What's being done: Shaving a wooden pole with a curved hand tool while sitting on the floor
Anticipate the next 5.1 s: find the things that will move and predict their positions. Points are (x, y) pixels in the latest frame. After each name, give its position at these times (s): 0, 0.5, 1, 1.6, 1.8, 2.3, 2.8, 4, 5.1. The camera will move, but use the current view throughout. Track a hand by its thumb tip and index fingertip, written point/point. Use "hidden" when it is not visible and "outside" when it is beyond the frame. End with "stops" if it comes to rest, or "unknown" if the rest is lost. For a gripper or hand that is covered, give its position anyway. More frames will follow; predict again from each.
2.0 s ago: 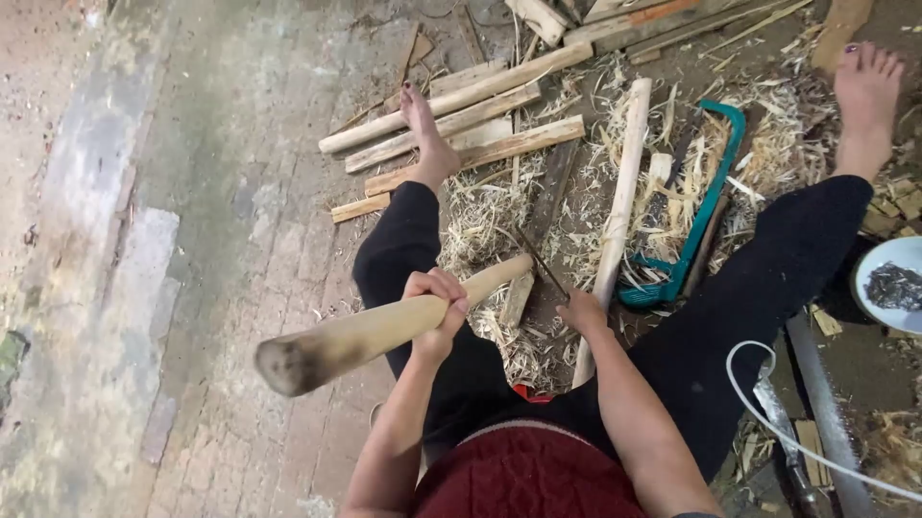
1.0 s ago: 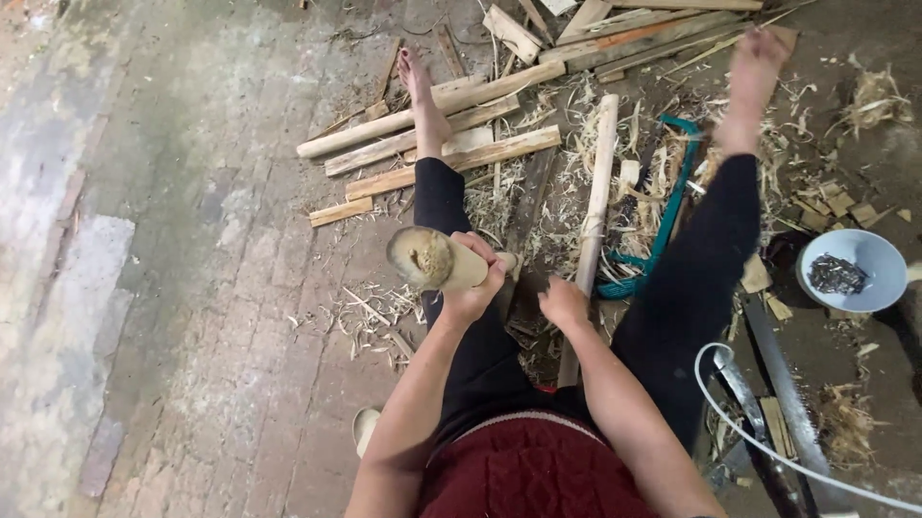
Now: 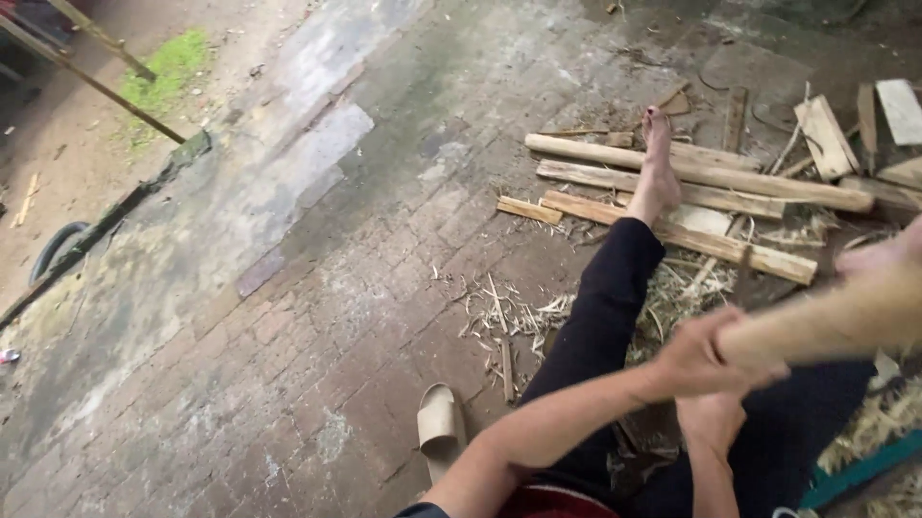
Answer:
long curved peeled wooden pole: (749, 342) (797, 441) (866, 462) (778, 375) (712, 346) (665, 340) (766, 342) outside outside
broad-bladed machete: (739, 295) (818, 360) (880, 373) (720, 292) (673, 286) (644, 300) (656, 368) (755, 269) (721, 305)
left hand: (760, 381)/(756, 331) (770, 459)/(786, 430) (629, 320)/(613, 298) (492, 324)/(507, 322) (465, 322)/(488, 321) (476, 337)/(483, 341) (602, 279)/(606, 283) (908, 134)/(920, 125) (868, 163)/(873, 168)
right hand: (648, 345)/(693, 336) (655, 338)/(712, 317) (813, 413)/(888, 406) (714, 364)/(729, 311) (682, 340)/(678, 296) (662, 330)/(631, 335) (640, 391)/(654, 365) (759, 375)/(772, 331) (731, 410)/(749, 368)

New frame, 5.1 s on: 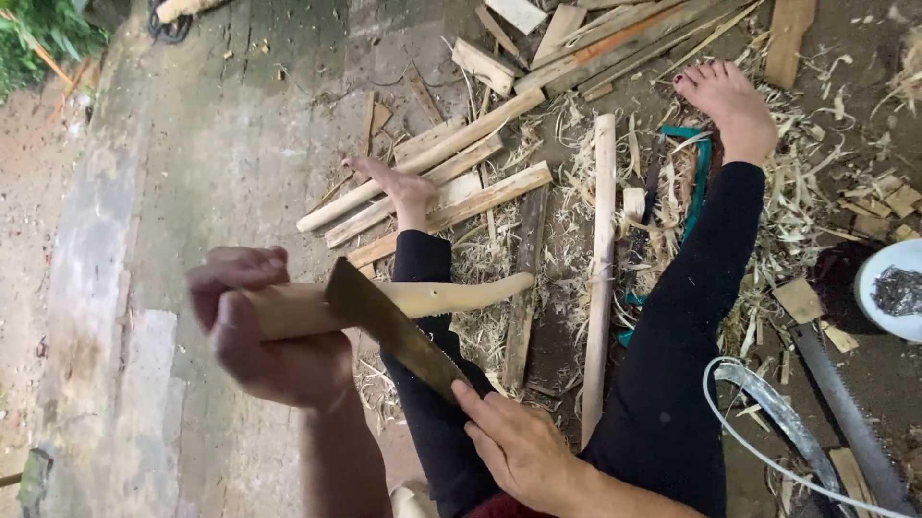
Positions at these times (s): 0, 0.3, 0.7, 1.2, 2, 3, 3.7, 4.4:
long curved peeled wooden pole: (409, 299) (419, 340) (412, 375) (417, 382) (408, 333) (404, 325) (347, 347) (303, 347)
broad-bladed machete: (411, 345) (405, 353) (401, 372) (463, 346) (437, 346) (472, 314) (550, 315) (537, 327)
left hand: (250, 296)/(270, 286) (258, 345)/(291, 316) (257, 383)/(278, 357) (283, 391)/(272, 388) (202, 368)/(222, 329) (176, 370)/(218, 315) (143, 332)/(174, 287) (105, 363)/(163, 309)
right hand: (478, 423)/(464, 378) (476, 436)/(460, 392) (470, 456)/(455, 410) (493, 432)/(480, 380) (485, 418)/(473, 369) (496, 385)/(488, 336) (553, 368)/(565, 339) (543, 364)/(552, 339)

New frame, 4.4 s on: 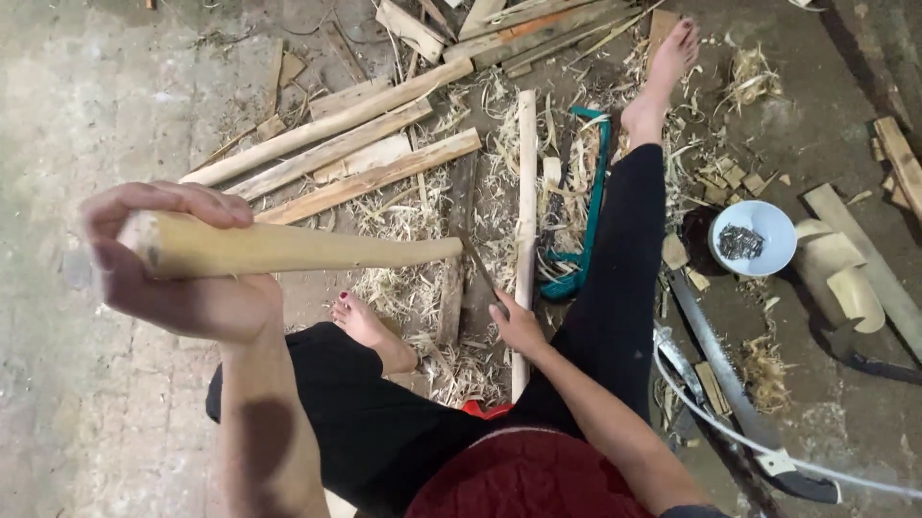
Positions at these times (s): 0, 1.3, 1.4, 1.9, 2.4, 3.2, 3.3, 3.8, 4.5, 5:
long curved peeled wooden pole: (339, 250) (406, 205) (403, 204) (383, 214) (377, 226) (385, 230) (383, 226) (407, 212) (401, 222) (397, 225)
broad-bladed machete: (487, 279) (474, 263) (441, 269) (415, 275) (455, 267) (472, 268) (463, 257) (482, 252) (391, 306) (403, 288)
left hand: (105, 260)/(170, 203) (296, 282)/(242, 220) (200, 269)/(226, 227) (172, 272)/(200, 245) (148, 268)/(168, 232) (167, 286)/(184, 236) (167, 281)/(183, 233) (203, 254)/(219, 210) (178, 366)/(202, 267) (202, 333)/(208, 259)
right hand: (496, 311)/(500, 290) (483, 303)/(480, 282) (469, 314)/(461, 284) (463, 321)/(451, 292) (471, 302)/(470, 281) (486, 301)/(489, 286) (481, 305)/(479, 286) (491, 287)/(487, 271) (457, 331)/(440, 298) (464, 328)/(454, 293)

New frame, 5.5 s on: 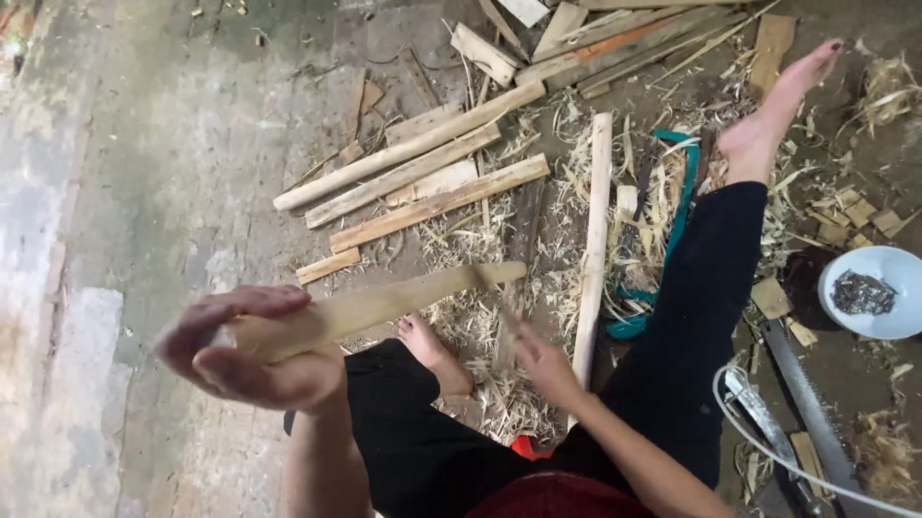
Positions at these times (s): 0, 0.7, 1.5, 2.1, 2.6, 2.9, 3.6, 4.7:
long curved peeled wooden pole: (396, 299) (395, 301) (379, 306) (393, 308) (395, 314) (389, 310) (368, 312) (376, 321)
broad-bladed machete: (493, 296) (492, 298) (512, 284) (479, 303) (529, 296) (539, 302) (424, 325) (459, 315)
left hand: (201, 372)/(226, 315) (223, 403)/(240, 343) (217, 387)/(234, 345) (218, 395)/(225, 355) (224, 393)/(231, 357) (208, 403)/(212, 373) (211, 406)/(219, 372) (235, 423)/(240, 392)
right hand: (513, 343)/(516, 313) (514, 364)/(506, 332) (530, 340)/(536, 323) (513, 361)/(514, 331) (538, 339)/(544, 323) (545, 337)/(553, 321) (478, 398)/(467, 359) (500, 369)/(495, 336)

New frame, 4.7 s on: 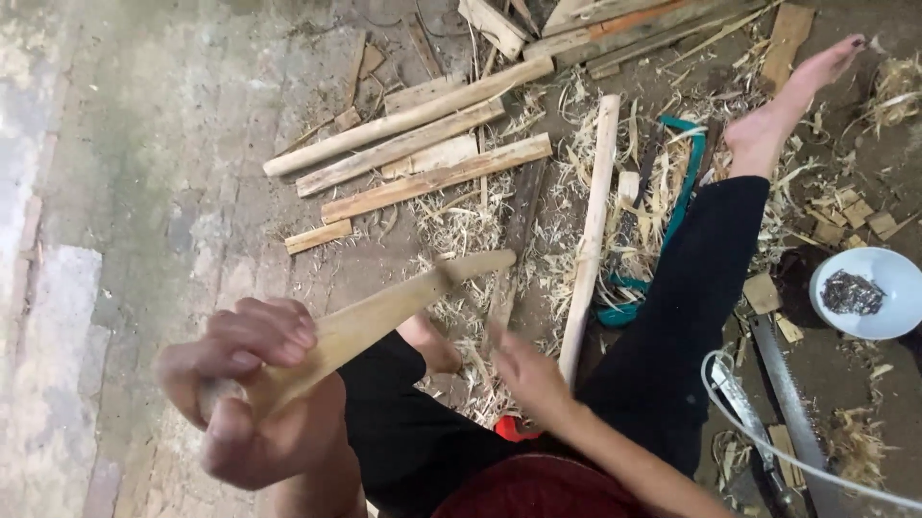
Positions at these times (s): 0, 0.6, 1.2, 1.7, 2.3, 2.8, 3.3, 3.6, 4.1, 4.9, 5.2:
long curved peeled wooden pole: (392, 304) (383, 302) (382, 318) (389, 314) (395, 309) (398, 303) (397, 297) (399, 301) (401, 306) (330, 362) (365, 342)
broad-bladed machete: (461, 299) (517, 294) (445, 312) (415, 330) (476, 300) (512, 282) (564, 289) (553, 297) (471, 297) (491, 288) (497, 316)
left hand: (240, 406)/(245, 372) (204, 387)/(190, 355) (244, 408)/(219, 386) (227, 421)/(195, 388) (246, 383)/(198, 376) (243, 357)/(215, 361) (189, 364)/(177, 357) (236, 356)/(219, 356) (294, 347)/(257, 346) (301, 360)/(263, 368) (280, 367)/(245, 384)
right hand: (500, 356)/(497, 323) (532, 348)/(537, 321) (502, 379)/(490, 333) (494, 387)/(474, 344) (503, 346)/(492, 316) (520, 317)/(516, 292) (571, 318)/(567, 298) (564, 334)/(557, 310) (496, 338)/(499, 339) (514, 332)/(517, 315) (495, 341)/(498, 316)

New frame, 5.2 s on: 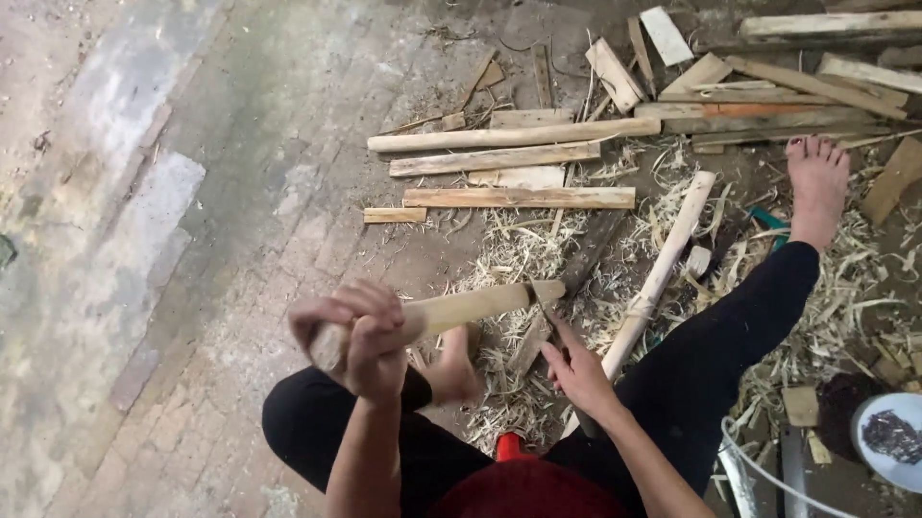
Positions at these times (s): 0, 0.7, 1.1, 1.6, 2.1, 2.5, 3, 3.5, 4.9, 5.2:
long curved peeled wooden pole: (455, 309) (518, 296) (521, 307) (496, 297) (464, 284) (470, 279) (472, 270) (474, 281) (510, 290) (505, 277)
broad-bladed machete: (549, 319) (505, 307) (543, 296) (505, 304) (543, 294) (555, 297) (512, 297) (564, 307) (563, 303) (544, 307)
left hand: (376, 311)/(346, 319) (420, 336)/(384, 332) (406, 364)/(370, 355) (358, 356)/(335, 349) (302, 299)/(287, 289) (315, 286)/(303, 277) (307, 270)/(295, 263) (314, 293)/(301, 285) (365, 332)/(351, 307) (359, 295)/(350, 277)
right hand: (543, 343)/(548, 320) (552, 368)/(547, 333) (564, 344)/(560, 313) (537, 350)/(531, 314) (542, 348)/(560, 319) (540, 356)/(544, 363) (535, 354)/(534, 350) (544, 357)/(547, 355) (557, 367)/(555, 361) (537, 367)/(536, 349)

